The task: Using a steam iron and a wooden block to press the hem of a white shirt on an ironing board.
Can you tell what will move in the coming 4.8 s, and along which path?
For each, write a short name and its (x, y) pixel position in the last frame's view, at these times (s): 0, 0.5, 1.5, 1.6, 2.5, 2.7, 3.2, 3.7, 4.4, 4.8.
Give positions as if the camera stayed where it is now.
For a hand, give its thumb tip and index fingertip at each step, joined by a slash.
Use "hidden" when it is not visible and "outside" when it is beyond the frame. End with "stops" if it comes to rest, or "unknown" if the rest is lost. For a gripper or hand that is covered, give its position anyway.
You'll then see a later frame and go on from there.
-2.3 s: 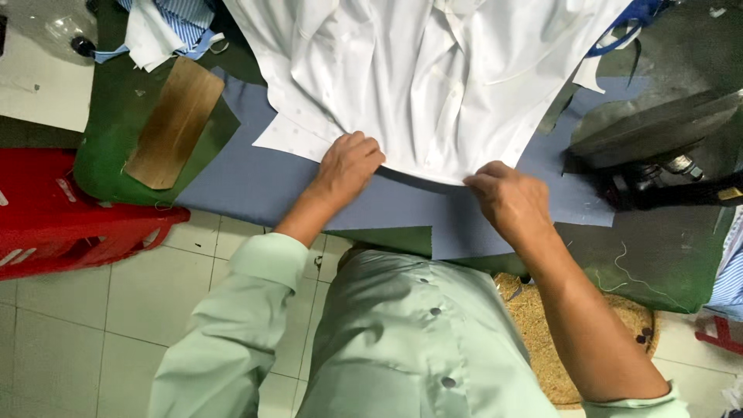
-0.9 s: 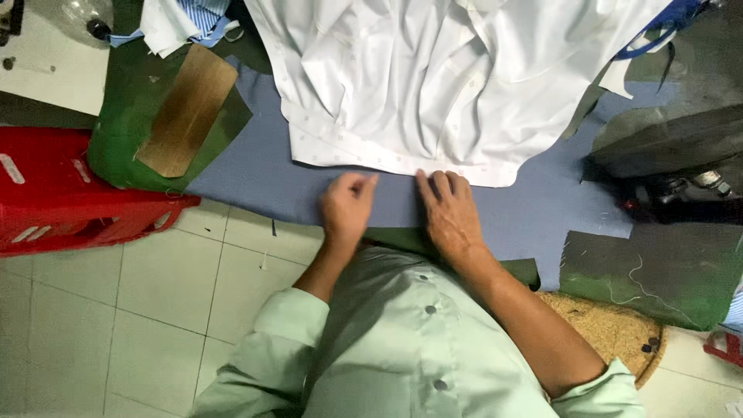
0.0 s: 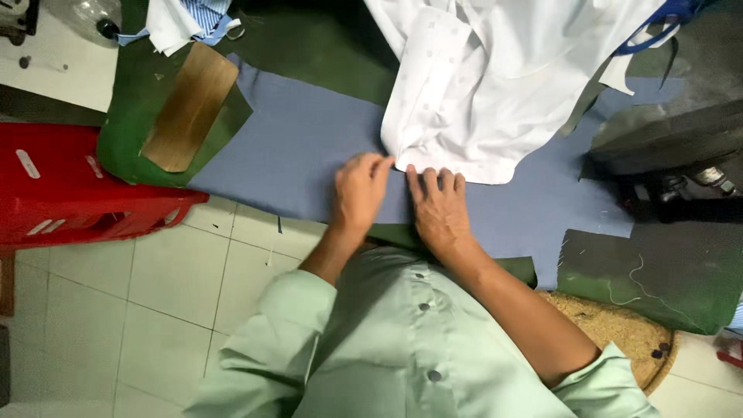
white shirt: (488, 75) (480, 76) (475, 83) (474, 85) (476, 76) (475, 75) (467, 86) (476, 82) (481, 66) (485, 61)
black steam iron: (673, 160) (673, 160) (673, 160) (673, 160) (673, 160) (673, 160) (673, 160) (569, 235) (480, 199) (458, 195)
left hand: (392, 158)/(383, 158) (411, 167)/(404, 158) (426, 183)/(431, 174) (430, 181)/(440, 170) (462, 201)/(472, 178) (473, 208)/(485, 178) (475, 209)/(485, 180) (467, 205)/(474, 180) (400, 162)/(394, 175) (399, 166)/(392, 175)
right hand: (423, 202)/(409, 171) (421, 201)/(411, 174) (429, 206)/(422, 183) (437, 201)/(429, 180) (483, 206)/(484, 180) (486, 197)/(496, 172) (680, 216)/(740, 207) (558, 211)/(587, 200) (448, 192)/(493, 195) (427, 195)/(471, 194)

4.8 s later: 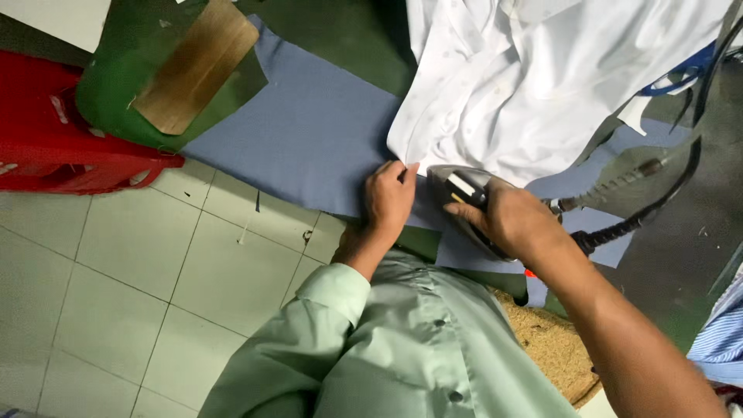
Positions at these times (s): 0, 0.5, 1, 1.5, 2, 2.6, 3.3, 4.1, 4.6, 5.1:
black steam iron: (478, 209) (498, 219) (517, 224) (518, 222) (518, 221) (510, 219) (488, 210) (490, 185) (514, 185) (504, 189)
left hand: (415, 168)/(406, 176) (418, 162)/(406, 173) (460, 162)/(455, 163) (436, 156)/(434, 154) (458, 157)/(446, 162) (398, 162)/(391, 166) (414, 163)/(406, 171) (417, 173)/(417, 167) (426, 167)/(417, 157) (242, 90)/(203, 49)
right hand: (450, 205)/(490, 210) (481, 220)/(516, 219) (499, 221)/(534, 221) (496, 217)/(531, 219) (495, 215)/(528, 218) (482, 215)/(517, 214) (464, 208)/(500, 207) (440, 199)/(472, 206) (466, 210)/(501, 212) (463, 215)/(499, 209)

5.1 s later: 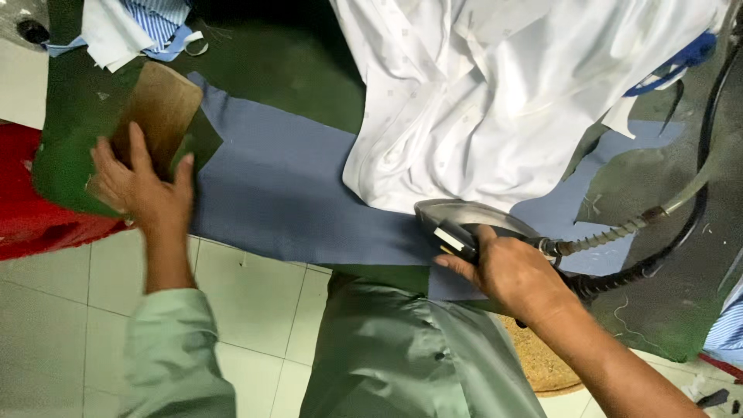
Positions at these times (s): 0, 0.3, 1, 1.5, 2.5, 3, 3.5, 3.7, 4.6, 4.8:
white shirt: (482, 99) (482, 99) (482, 99) (482, 99) (482, 99) (479, 108) (500, 114) (498, 115) (497, 126) (478, 130)
black steam iron: (478, 236) (471, 238) (523, 256) (619, 300) (672, 258) stops
wooden block: (149, 130) (152, 126) (430, 252) (462, 235) (482, 232) (485, 238) (482, 233) (487, 235) (495, 235) (528, 261)
left hand: (191, 156)/(137, 127) (173, 149)/(121, 107) (426, 271)/(425, 221) (467, 261)/(495, 237) (371, 213)/(362, 218) (381, 203)/(373, 212) (401, 212)/(391, 225) (410, 219)/(406, 228) (411, 208)/(396, 214) (398, 210)/(377, 221)
right hand: (440, 261)/(480, 244) (443, 265)/(486, 246) (485, 258)/(513, 251) (575, 295)/(596, 272) (513, 282)/(527, 260) (435, 248)/(425, 226) (422, 241)/(413, 217) (428, 241)/(422, 218) (447, 244)/(437, 219) (480, 262)/(473, 239)

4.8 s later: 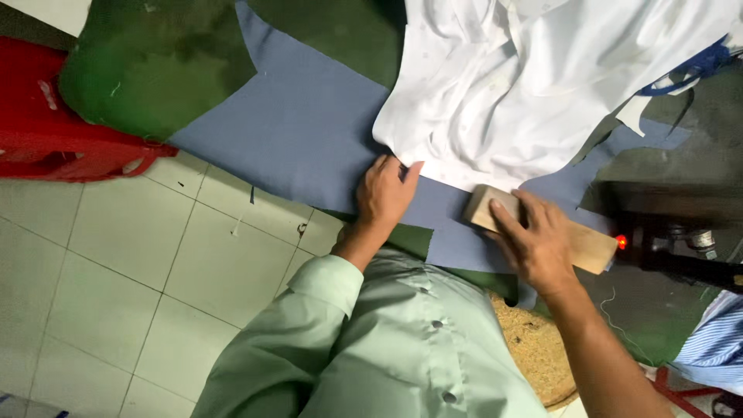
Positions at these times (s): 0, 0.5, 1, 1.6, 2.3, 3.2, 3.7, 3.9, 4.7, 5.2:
white shirt: (522, 81) (526, 81) (521, 70) (521, 70) (521, 70) (512, 70) (537, 76) (541, 77) (534, 86) (513, 102)
wooden block: (541, 230) (497, 197) (519, 210) (440, 243) (481, 202) (245, 87) stops
left hand: (423, 166)/(400, 175) (417, 161)/(401, 176) (389, 192)/(372, 213) (374, 198)/(375, 188) (452, 218)/(455, 185) (325, 101)/(320, 91) (452, 180)/(477, 152) (416, 140)/(419, 129) (425, 138)/(413, 137) (398, 175)/(391, 175)
right hand: (492, 230)/(491, 203) (444, 203)/(441, 175) (468, 211)/(469, 182) (396, 253)/(389, 236) (465, 189)/(468, 166) (398, 181)/(407, 172) (542, 187)/(524, 180) (547, 199)/(543, 192) (534, 187)/(518, 180) (500, 210)/(490, 197)

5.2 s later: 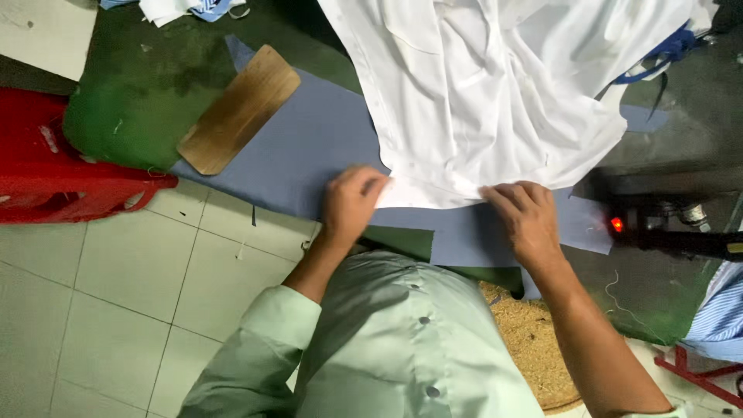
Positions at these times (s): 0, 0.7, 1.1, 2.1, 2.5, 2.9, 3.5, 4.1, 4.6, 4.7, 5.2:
white shirt: (493, 99) (488, 95) (488, 94) (488, 96) (483, 98) (489, 78) (483, 104) (491, 103) (485, 97) stops
left hand: (393, 180)/(386, 180) (455, 187)/(450, 185) (421, 172)/(412, 177) (398, 170)/(395, 181) (392, 170)/(382, 167) (402, 120)/(390, 110) (399, 170)/(382, 173) (384, 138)/(370, 136) (388, 179)/(377, 175) (385, 180)/(376, 179) (404, 187)/(415, 181)
right hand: (494, 203)/(483, 192) (459, 188)/(459, 183) (445, 191)/(450, 182) (425, 188)/(415, 183) (486, 197)/(478, 192) (519, 151)/(505, 146) (461, 203)/(447, 180) (413, 205)/(401, 184) (409, 213)/(395, 190) (408, 214)/(396, 191) (402, 213)/(396, 196)

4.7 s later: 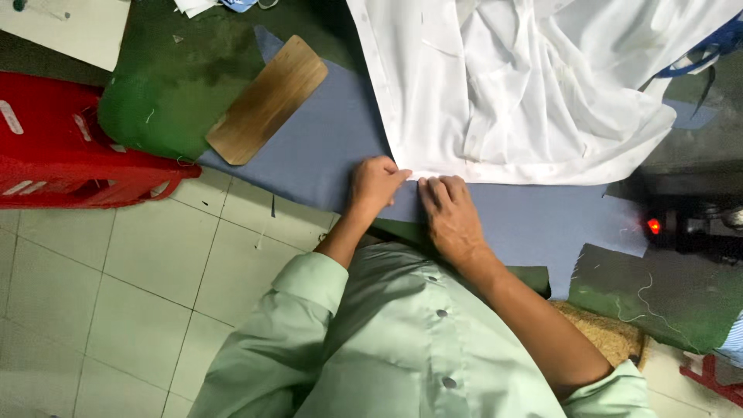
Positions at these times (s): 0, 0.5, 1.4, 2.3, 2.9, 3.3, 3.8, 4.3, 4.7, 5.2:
white shirt: (517, 87) (518, 85) (520, 88) (519, 89) (509, 92) (502, 91) (515, 83) (515, 62) (517, 56) (501, 74)
black steam iron: (694, 209) (694, 209) (694, 209) (694, 209) (509, 241) (471, 218) (429, 202) (442, 187) (458, 184) (477, 206)
left hand: (409, 174)/(399, 172) (428, 181)/(440, 175) (439, 184)/(465, 178) (442, 207)/(460, 181) (432, 207)/(452, 182) (380, 166)/(384, 153) (425, 104)/(414, 104) (413, 85)/(405, 74) (398, 155)/(402, 130) (423, 203)/(416, 160)
right hand: (432, 208)/(420, 184) (425, 207)/(420, 190) (558, 179)/(567, 211) (707, 242)/outside (494, 215)/(523, 231) (448, 200)/(483, 212) (401, 198)/(437, 205) (406, 193)/(440, 204) (414, 194)/(448, 203) (461, 196)/(491, 215)

